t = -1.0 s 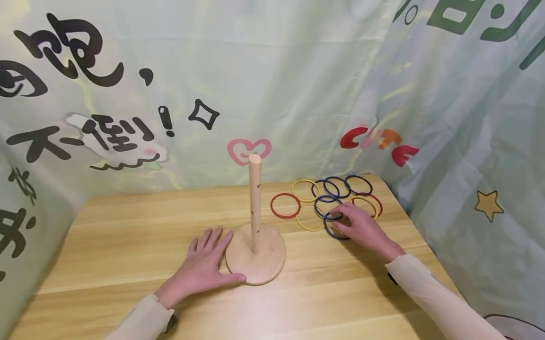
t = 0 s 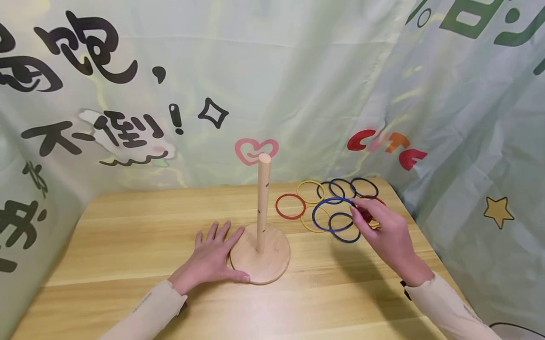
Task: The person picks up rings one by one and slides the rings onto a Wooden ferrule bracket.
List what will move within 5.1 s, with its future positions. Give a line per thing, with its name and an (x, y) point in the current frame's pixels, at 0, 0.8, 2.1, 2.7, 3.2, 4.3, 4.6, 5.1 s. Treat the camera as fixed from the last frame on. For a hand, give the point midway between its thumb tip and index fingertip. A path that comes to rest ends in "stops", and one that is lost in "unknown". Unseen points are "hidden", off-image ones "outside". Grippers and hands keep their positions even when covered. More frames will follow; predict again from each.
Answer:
blue ring: (335, 215) (274, 173) (262, 239) (262, 250) stops
right hand: (355, 209) (300, 159) (278, 228) (276, 240) (285, 240) (346, 238) stops

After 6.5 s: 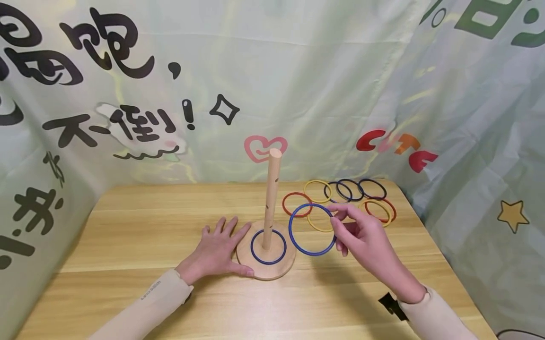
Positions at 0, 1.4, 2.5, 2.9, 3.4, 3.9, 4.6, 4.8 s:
blue ring: (313, 230) (276, 179) (269, 227) (267, 242) (269, 246) stops
right hand: (333, 218) (299, 170) (285, 217) (282, 231) (285, 237) (319, 229) (328, 235) (328, 238)

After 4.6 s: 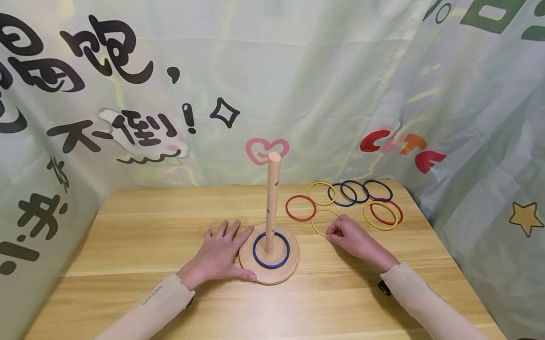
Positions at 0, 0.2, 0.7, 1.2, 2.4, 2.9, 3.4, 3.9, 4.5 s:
yellow ring: (326, 224) (328, 227) (326, 238) (309, 257) (274, 174) (270, 205) (272, 234) (271, 249) (271, 250)
right hand: (332, 238) (332, 242) (334, 244) (323, 242) (301, 162) (291, 195) (290, 225) (288, 241) (302, 233)

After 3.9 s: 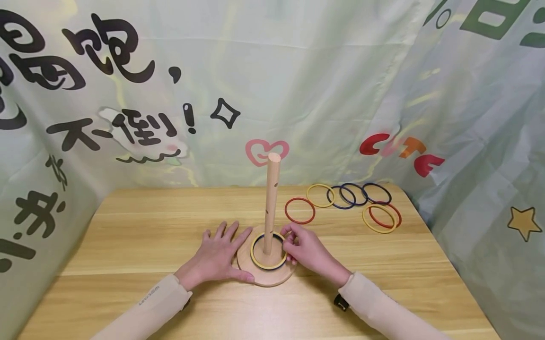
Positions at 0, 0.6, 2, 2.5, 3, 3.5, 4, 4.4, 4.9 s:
red ring: (300, 211) (300, 211) (308, 224) (309, 232) (310, 266) (287, 249) (272, 207) (272, 177) (270, 196)
right hand: (287, 242) (301, 235) (310, 237) (314, 237) (306, 246) (297, 232) (297, 190) (299, 164) (292, 184)

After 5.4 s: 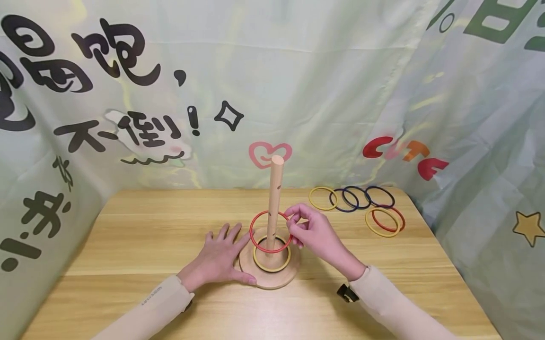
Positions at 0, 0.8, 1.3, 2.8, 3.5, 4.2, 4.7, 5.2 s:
red ring: (272, 232) (271, 252) stops
yellow ring: (323, 198) (323, 198) (323, 198) (323, 201) (320, 215) (316, 245) (306, 241) (295, 193)
right hand: (290, 221) (289, 244) (299, 238) (327, 213) (328, 219) (326, 235) (323, 226) (320, 181)

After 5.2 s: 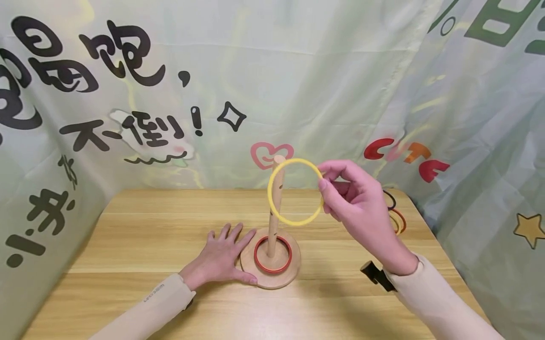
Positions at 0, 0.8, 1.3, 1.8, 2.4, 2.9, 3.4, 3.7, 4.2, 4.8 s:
yellow ring: (296, 193) (277, 198) (275, 231) (273, 251) stops
blue ring: (357, 198) (357, 198) (357, 198) (357, 198) (357, 198) (357, 198) (357, 198) (357, 198) (351, 199) (329, 216)
right hand: (322, 180) (297, 188) (292, 220) (288, 241) (298, 239) (342, 215) (353, 202) (355, 206) (353, 206) (341, 213)

